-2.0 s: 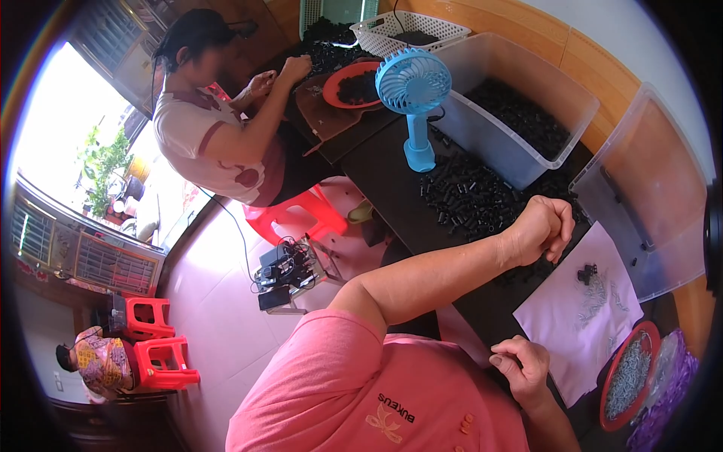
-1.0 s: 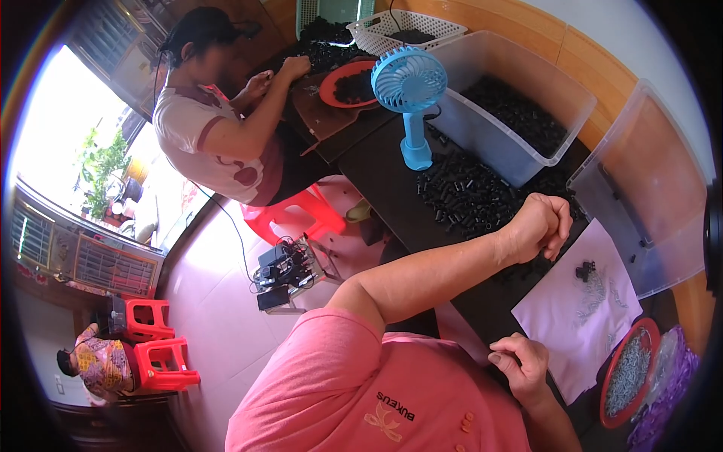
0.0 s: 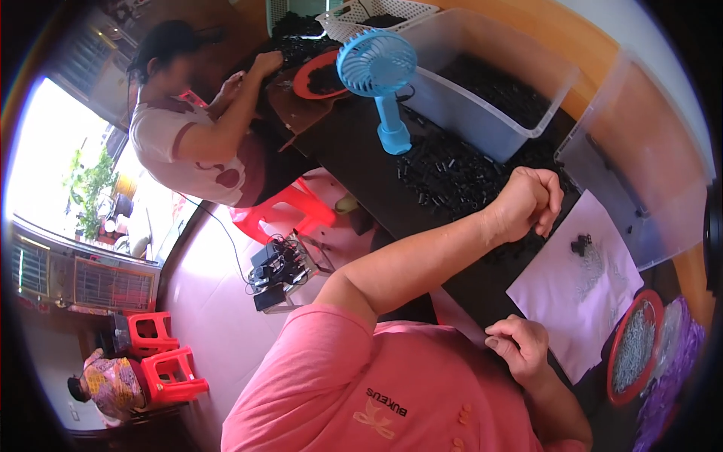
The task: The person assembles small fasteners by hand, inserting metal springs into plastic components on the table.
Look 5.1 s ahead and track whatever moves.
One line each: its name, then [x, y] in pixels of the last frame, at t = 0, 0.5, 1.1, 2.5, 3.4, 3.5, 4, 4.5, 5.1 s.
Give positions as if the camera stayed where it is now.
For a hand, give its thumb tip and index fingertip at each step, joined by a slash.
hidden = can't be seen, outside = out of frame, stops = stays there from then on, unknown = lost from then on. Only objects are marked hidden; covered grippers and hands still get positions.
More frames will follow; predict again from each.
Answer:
pile of small black plastic components: [454, 179] [454, 179] [454, 179] [479, 190] [480, 194] stops
left hand: [546, 209]/[550, 208] [548, 211]/[558, 214] [456, 195]/[471, 189] [461, 206]/[418, 152] [459, 227]/[427, 158] [460, 261]/[435, 174] [464, 271]/[449, 182] [453, 223]/[419, 150] [465, 208]/[424, 149]

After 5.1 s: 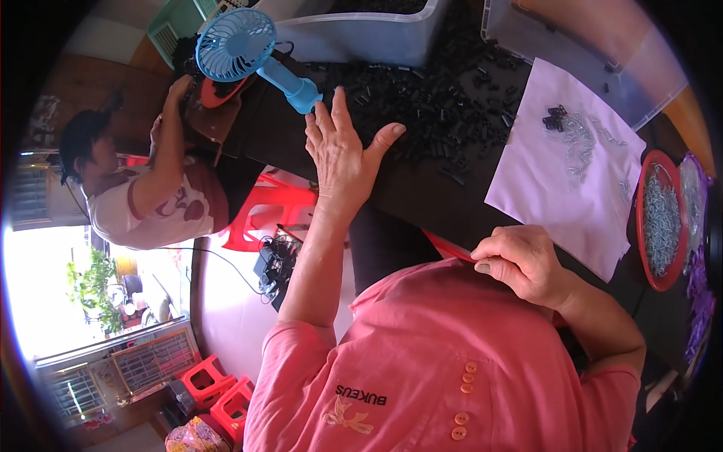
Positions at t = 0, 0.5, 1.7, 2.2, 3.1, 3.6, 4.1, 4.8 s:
pile of small black plastic components: [413, 111] [418, 111] [427, 116] [429, 118] [429, 117] [433, 117] [435, 115] [438, 113]
left hand: [403, 130]/[333, 93] [401, 116]/[335, 84] [427, 115]/[361, 80] [435, 114]/[369, 79] [432, 193]/[381, 101] [445, 185]/[395, 91] [457, 173]/[403, 87] [466, 165]/[405, 81]

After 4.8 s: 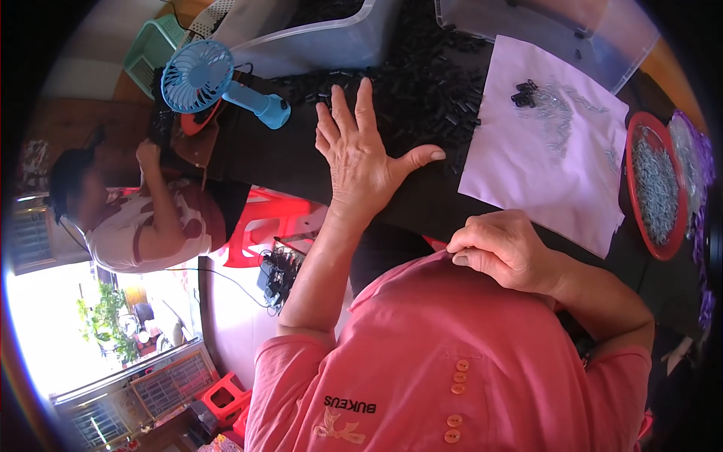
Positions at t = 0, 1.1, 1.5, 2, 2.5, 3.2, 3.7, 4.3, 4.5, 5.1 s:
left hand: [439, 156]/[364, 83] [443, 148]/[385, 80] [439, 140]/[377, 80] [418, 167]/[356, 102] [411, 144]/[361, 95] outside/[600, 446] [595, 187]/[553, 171] [577, 205]/[557, 200] [588, 212]/[556, 203] [576, 199]/[560, 194]

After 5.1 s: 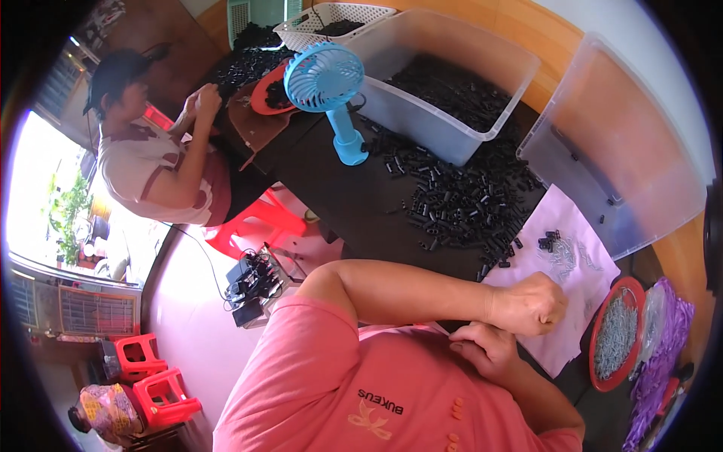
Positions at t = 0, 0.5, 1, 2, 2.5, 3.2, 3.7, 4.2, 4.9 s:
left hand: [550, 328]/[540, 320] [552, 326]/[541, 318] [550, 329]/[543, 321] [560, 348]/[543, 322] [558, 341]/[547, 321] [559, 348]/[542, 321] [558, 327]/[543, 319] [554, 329]/[541, 320] [561, 344]/[542, 320]

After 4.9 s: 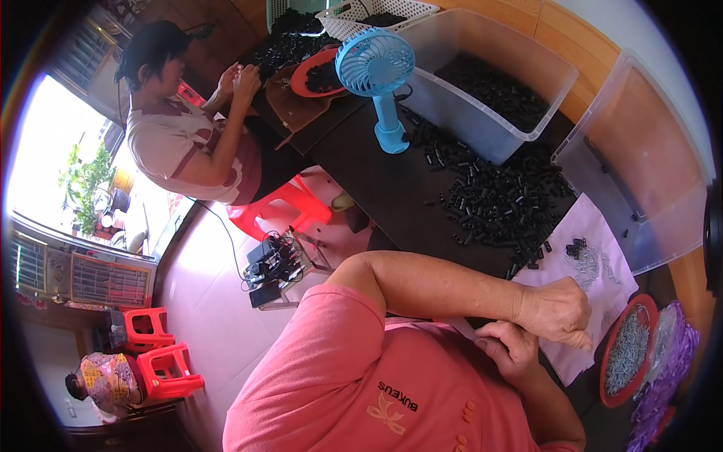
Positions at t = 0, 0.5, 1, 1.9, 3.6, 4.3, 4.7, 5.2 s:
left hand: [579, 353]/[562, 328] [578, 337]/[564, 327] [573, 336]/[563, 328] [577, 318]/[578, 309] [563, 307]/[555, 310] [558, 316]/[554, 317] [560, 303]/[558, 304] [560, 318]/[559, 326]
right hand: [477, 342]/[482, 334] [480, 342]/[483, 335] [479, 341]/[483, 335] [564, 327]/[587, 293] [583, 336]/[563, 306] [580, 332]/[565, 317] [579, 324]/[556, 283] [586, 319]/[561, 304]

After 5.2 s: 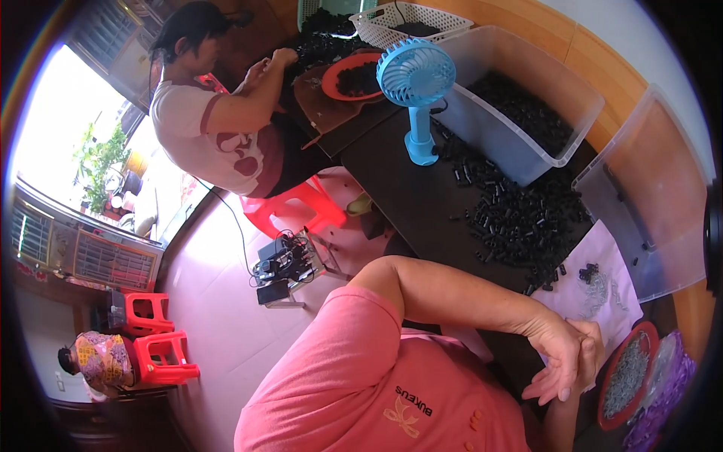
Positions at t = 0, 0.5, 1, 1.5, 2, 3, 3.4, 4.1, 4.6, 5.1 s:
left hand: [571, 339]/[570, 346] [586, 360]/[588, 384] [549, 331]/[548, 318] [572, 327]/[561, 335] [564, 325]/[560, 332] [552, 390]/[549, 390] [555, 397]/[552, 395] [545, 407]/[548, 418] [541, 389]/[550, 401] [559, 389]/[552, 407]
right hand: [594, 341]/[570, 325] [605, 332]/[570, 325] [608, 339]/[568, 301] [590, 348]/[572, 328] [608, 337]/[561, 330] [607, 365]/[559, 300] [608, 335]/[565, 316] [578, 328]/[563, 339] [595, 339]/[572, 347] [576, 347]/[559, 358]

